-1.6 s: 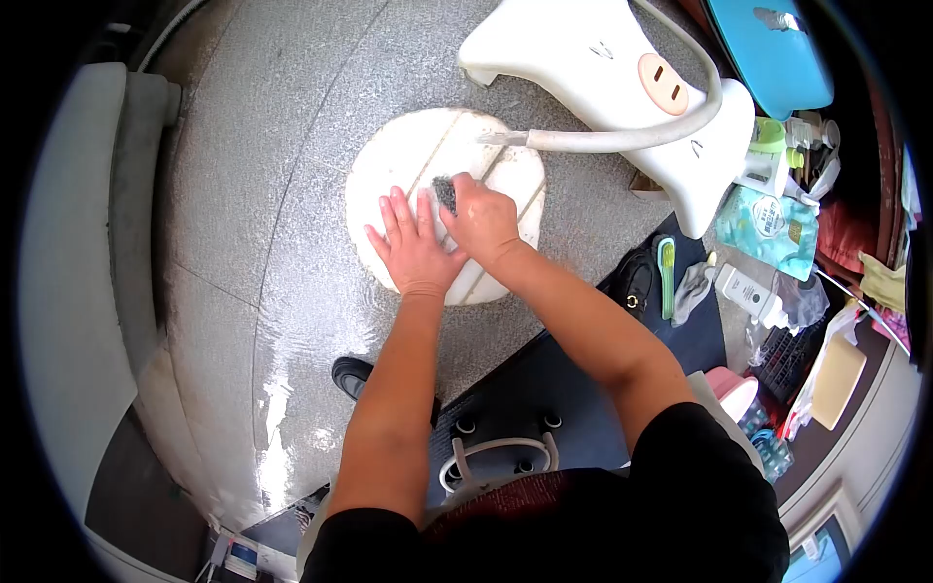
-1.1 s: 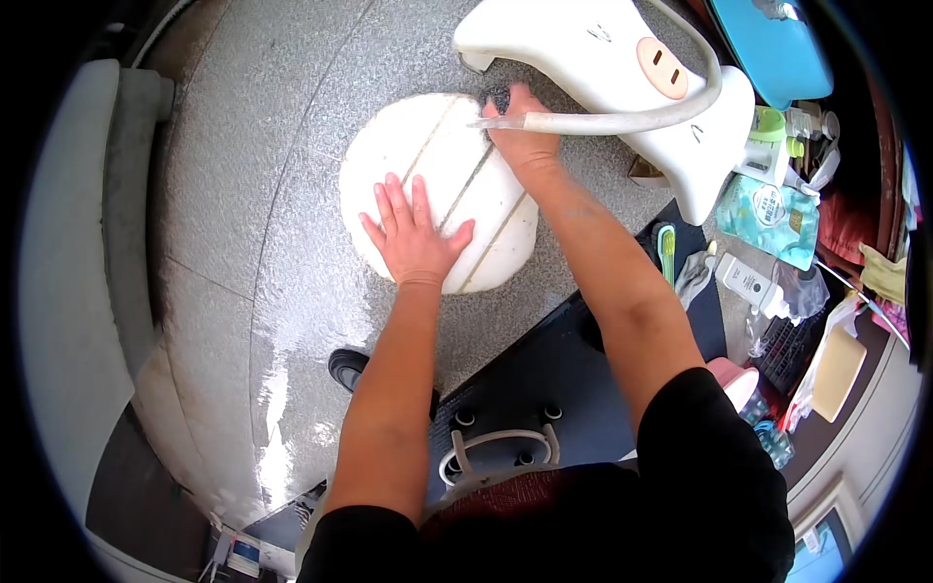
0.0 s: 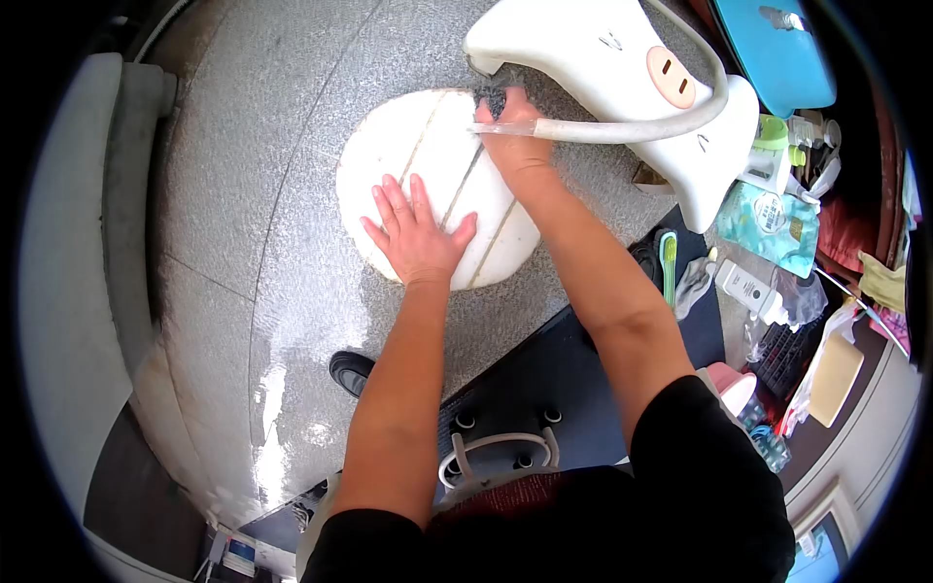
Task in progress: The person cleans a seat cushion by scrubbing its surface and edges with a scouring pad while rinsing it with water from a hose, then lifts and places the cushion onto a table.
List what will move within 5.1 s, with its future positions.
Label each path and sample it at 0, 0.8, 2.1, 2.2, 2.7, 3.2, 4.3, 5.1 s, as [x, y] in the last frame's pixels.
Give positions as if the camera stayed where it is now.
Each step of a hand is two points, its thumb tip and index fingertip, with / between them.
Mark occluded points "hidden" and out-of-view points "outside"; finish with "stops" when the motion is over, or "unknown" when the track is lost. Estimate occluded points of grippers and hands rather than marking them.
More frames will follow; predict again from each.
round white seat cushion: [439, 188] hidden [368, 246] [358, 309] [328, 291] [471, 197] [469, 237] [409, 224]
steel wool scouring pad: [493, 101] [459, 135] [434, 281] [411, 353] [610, 346] [751, 373] [488, 214] [542, 166]
right hand: [474, 116]/[497, 110] [451, 155]/[473, 139] [454, 276]/[435, 236] [443, 329]/[404, 302] [646, 337]/[605, 315] [795, 387]/[755, 311] [471, 272]/[482, 211] [540, 163]/[535, 140]

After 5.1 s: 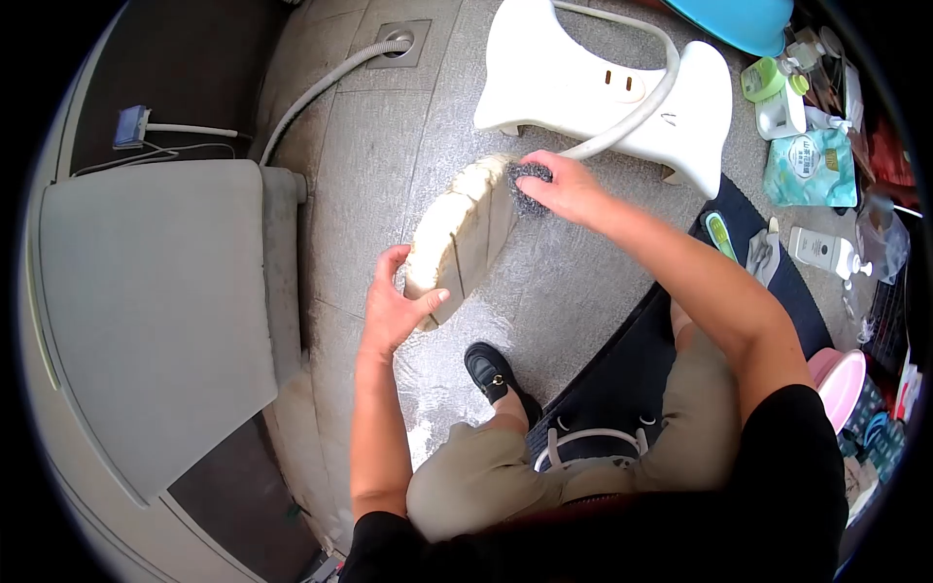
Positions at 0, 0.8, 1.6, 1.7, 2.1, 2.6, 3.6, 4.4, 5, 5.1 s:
round white seat cushion: [461, 240] [451, 216] [438, 214] [431, 221] [431, 223] [444, 215] [428, 225] [417, 221] [422, 211] [417, 224]
steel wool scouring pad: [531, 187] [535, 202] [513, 201] [501, 209] [528, 191] [538, 210] [478, 223] [470, 197] [489, 189] [485, 197]
white water hose: [634, 121] [582, 120] [548, 114] [535, 117] [554, 122] [575, 126] [490, 148] [494, 134] [497, 112] [489, 130]
left hand: [443, 295]/[411, 250] [477, 219]/[452, 178] [440, 251]/[393, 214] [424, 258]/[371, 229] [469, 218]/[432, 165] [431, 252]/[381, 209] [399, 228]/[388, 224] [380, 187]/[395, 192] [424, 223]/[386, 189] [445, 212]/[406, 177]
right hand: [520, 185]/[527, 172] [508, 155]/[498, 159] [483, 172]/[474, 173] [472, 182]/[464, 183] [500, 160]/[484, 151] [512, 181]/[495, 175] [444, 198]/[434, 197] [444, 167]/[425, 167] [457, 160]/[447, 163] [450, 164]/[440, 166]

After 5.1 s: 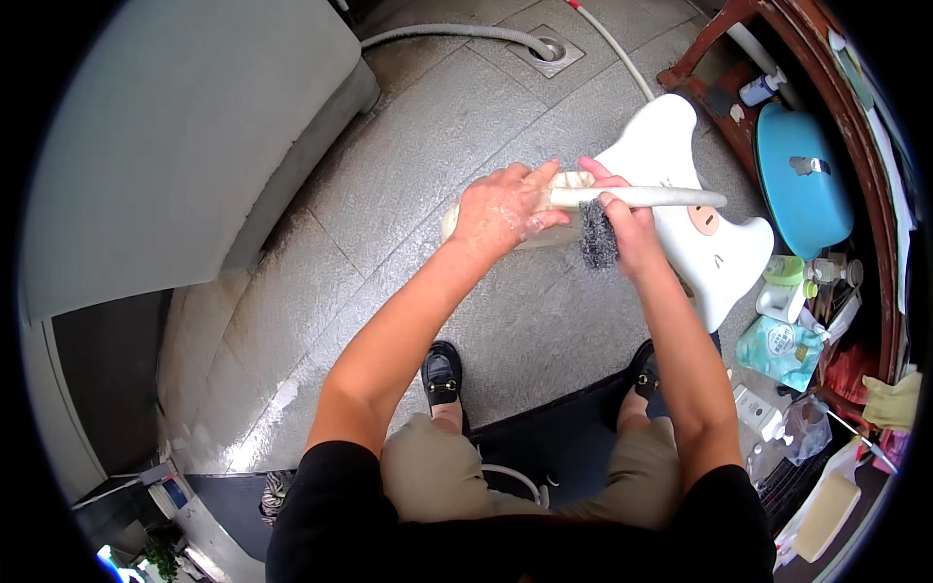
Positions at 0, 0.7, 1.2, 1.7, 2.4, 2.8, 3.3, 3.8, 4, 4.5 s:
round white seat cushion: [532, 216] [533, 214] [548, 209] [543, 218] [558, 220] [553, 227] [507, 197] [450, 153] [486, 129] [621, 216]
steel wool scouring pad: [598, 235] [615, 223] [646, 235] [569, 254] hidden hidden [619, 272] stops
white water hose: [653, 197] [669, 197] [699, 207] [668, 222] [699, 244] [716, 255] [728, 250] [739, 251] [757, 256] [757, 256]
left hand: [564, 224]/[547, 172] [480, 258]/[464, 228] [489, 230]/[485, 183] [546, 242]/[557, 189] [588, 237]/[598, 209] [585, 254]/[596, 204] [482, 176]/[449, 148] [389, 169]/[365, 166] [425, 160]/[387, 141] [549, 225]/[533, 158]
right hand: [602, 194]/[589, 188] [619, 194]/[601, 176] [657, 201]/[637, 183] [590, 220]/[586, 212] [653, 256]/[671, 232] [627, 260]/[639, 240] [644, 235]/[661, 232] [664, 256]/[683, 232] [661, 242]/[697, 199] [662, 259]/[686, 185]

